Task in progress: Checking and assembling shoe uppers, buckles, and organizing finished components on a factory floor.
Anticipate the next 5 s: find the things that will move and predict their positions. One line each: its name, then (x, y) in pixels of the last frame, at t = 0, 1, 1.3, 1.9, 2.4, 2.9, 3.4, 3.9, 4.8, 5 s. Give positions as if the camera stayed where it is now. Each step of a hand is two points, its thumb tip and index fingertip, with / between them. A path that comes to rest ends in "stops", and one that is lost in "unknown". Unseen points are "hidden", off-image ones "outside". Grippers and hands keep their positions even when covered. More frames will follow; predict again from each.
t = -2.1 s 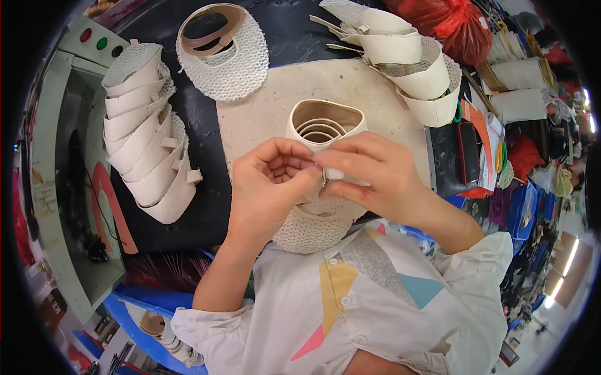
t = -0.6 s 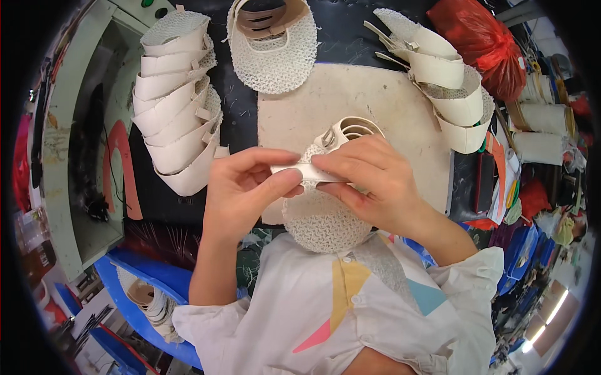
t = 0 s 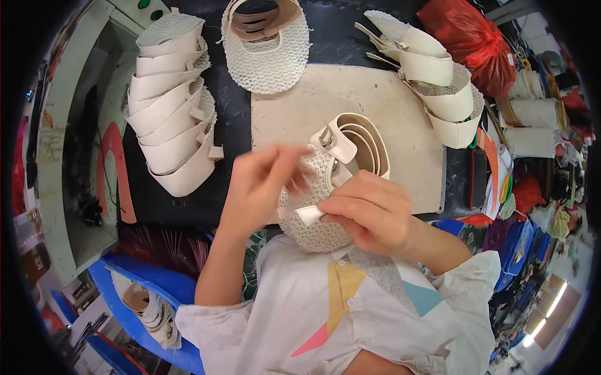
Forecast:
cream mesh shoe upper with buckle: (331, 180) (353, 181) (363, 182) (371, 166) (373, 175) (371, 174) (358, 171) (356, 170) (350, 168) (345, 168)
left hand: (300, 158)/(310, 154) (327, 149)/(330, 145) (341, 161)/(350, 154) (378, 170)/(376, 154) (372, 176)/(371, 162) (369, 172)/(369, 157) (339, 166)/(343, 156) (332, 167)/(337, 155) (332, 173)/(337, 160) (335, 177)/(340, 161)
right hand: (329, 218)/(329, 203) (372, 169)/(371, 156) (365, 175)/(367, 157) (400, 167)/(406, 160) (412, 147)/(398, 151) (411, 151)/(396, 150) (374, 165)/(377, 142) (361, 174)/(355, 152) (351, 194)/(356, 178) (354, 182)/(364, 171)

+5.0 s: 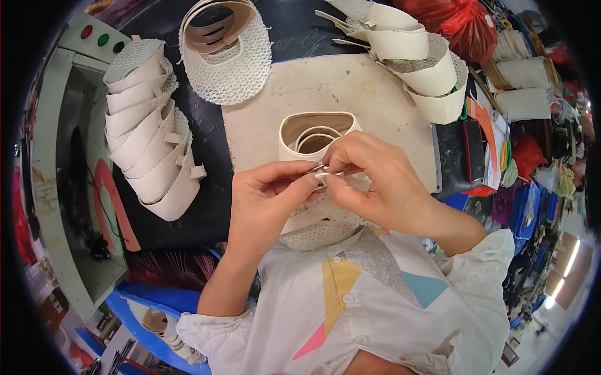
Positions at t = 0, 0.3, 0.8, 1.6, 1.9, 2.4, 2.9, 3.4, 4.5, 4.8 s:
cream mesh shoe upper with buckle: (321, 169) (320, 167) (345, 139) (223, 72) stops
cream mesh shoe upper with buckle: hidden hidden (313, 216) (307, 187) (305, 187) (300, 183) (319, 181) (324, 182) (335, 180) (345, 168)
left hand: (311, 180)/(314, 162) (311, 181)/(316, 165) (324, 145)/(293, 109) (178, 38)/(156, 43) (245, 179)/(242, 169) (277, 217)/(274, 203) (309, 155)/(308, 143) (321, 168)/(317, 161) (319, 173)/(321, 165) (339, 166)/(341, 155)
right hand: (330, 183)/(340, 170) (332, 180)/(335, 164) (372, 152)/(372, 122) (305, 217)/(292, 207) (308, 201)/(294, 190) (300, 214)/(293, 201) (314, 215)/(299, 209) (320, 218)/(310, 211) (349, 181)/(341, 160) (360, 169)/(359, 160)

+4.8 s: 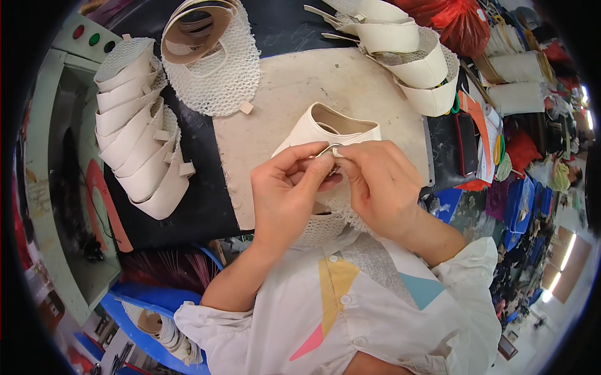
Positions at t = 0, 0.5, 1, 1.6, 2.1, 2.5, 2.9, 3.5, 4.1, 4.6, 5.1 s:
cream mesh shoe upper with buckle: (333, 159) (337, 171) (336, 173) (332, 175) (321, 165) (314, 169) (305, 167) (311, 162) (289, 108) (207, 78) (207, 78)
cream mesh shoe upper with buckle: hidden hidden hidden hidden hidden hidden hidden hidden (304, 131) (292, 165) (318, 152)
left hand: (328, 158)/(329, 147) (330, 166)/(332, 150) (327, 169)/(327, 153) (320, 174)/(321, 160) (319, 172)/(318, 158) (285, 173)/(289, 159) (293, 176)/(297, 161) (299, 170)/(288, 147) (225, 85)/(239, 90) (167, 66)/(153, 67) (281, 177)/(267, 156)
right hand: (349, 160)/(348, 151) (371, 128)/(353, 137) (370, 134)/(351, 143) (363, 138)/(345, 148) (344, 183)/(343, 162) (341, 162)/(336, 148) (315, 184)/(319, 173) (322, 182)/(316, 166) (425, 57)/(400, 12) (324, 117)/(307, 109) (381, 167)/(382, 152)

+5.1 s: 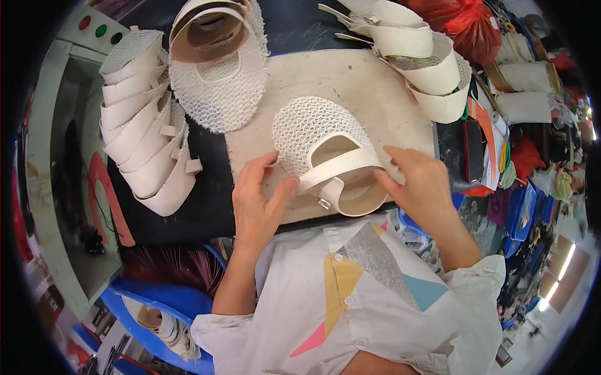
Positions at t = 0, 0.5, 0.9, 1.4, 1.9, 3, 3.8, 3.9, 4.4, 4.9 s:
cream mesh shoe upper with buckle: (329, 155) (321, 153) (291, 155) (312, 151) (318, 151) (335, 161) (338, 149) (351, 149) (383, 119) (373, 139)
left hand: (290, 178)/(275, 156) (294, 189)/(293, 174) (271, 172)/(273, 158) (334, 207)/(325, 194) (333, 191)/(328, 184) (306, 197)/(312, 189) (337, 183)/(339, 177) (362, 178)/(361, 163) (395, 169)/(393, 146) (369, 171)/(372, 158)
right hand: (390, 172)/(391, 158) (310, 178)/(302, 172) (286, 182)/(281, 166) (286, 164)/(284, 155) (293, 146)/(292, 136) (339, 195)/(337, 187) (357, 198)/(358, 175) (382, 187)/(384, 173) (435, 154)/(432, 152) (424, 148)/(398, 156)

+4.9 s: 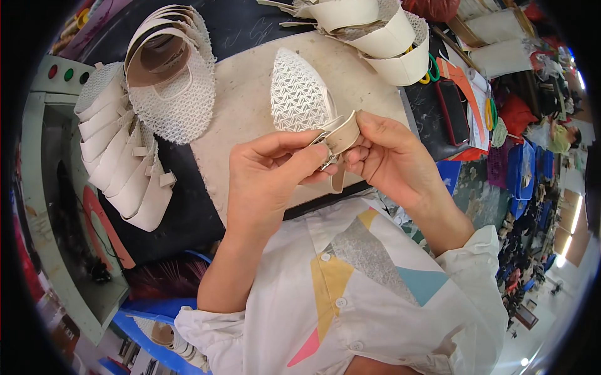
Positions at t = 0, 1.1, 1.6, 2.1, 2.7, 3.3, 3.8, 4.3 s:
cream mesh shoe upper with buckle: (310, 112) (303, 135) (302, 135) (309, 136) (309, 127) (315, 123) hidden (97, 56)
left hand: (316, 147)/(320, 133) (284, 178)/(292, 163) (300, 175)/(303, 160) (303, 182)/(310, 166) (303, 169)/(296, 158) (278, 154)/(245, 123) (76, 62)/(76, 58) (89, 94)/(88, 90)
right hand: (374, 111)/(347, 125) (329, 170)/(328, 156) (320, 173)/(326, 167) (331, 177)/(335, 171) (320, 178)/(313, 160) (335, 150)/(337, 122) (380, 16)/outside (386, 19)/outside

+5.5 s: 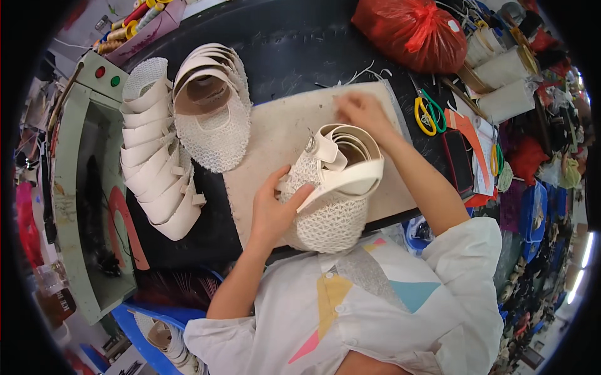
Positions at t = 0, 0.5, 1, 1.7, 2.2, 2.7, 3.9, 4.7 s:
stack of nested cream shoe uppers: (333, 187) (326, 196) (323, 188) (327, 191) (333, 192) (326, 189) (329, 186) (320, 181)
left hand: (308, 189)/(289, 168) (286, 215)/(278, 197) (299, 206)/(295, 196) (320, 158)/(320, 145) (308, 172)/(311, 163) (320, 183)/(320, 177) (332, 182)/(329, 174) (305, 180)/(306, 167)
right hand: (343, 93)/(340, 104) (347, 190)/(331, 174) (321, 210)/(310, 191) (335, 167)/(331, 159) (352, 176)/(348, 164) (343, 188)/(334, 168) (349, 191)/(350, 175) (318, 198)/(312, 184)

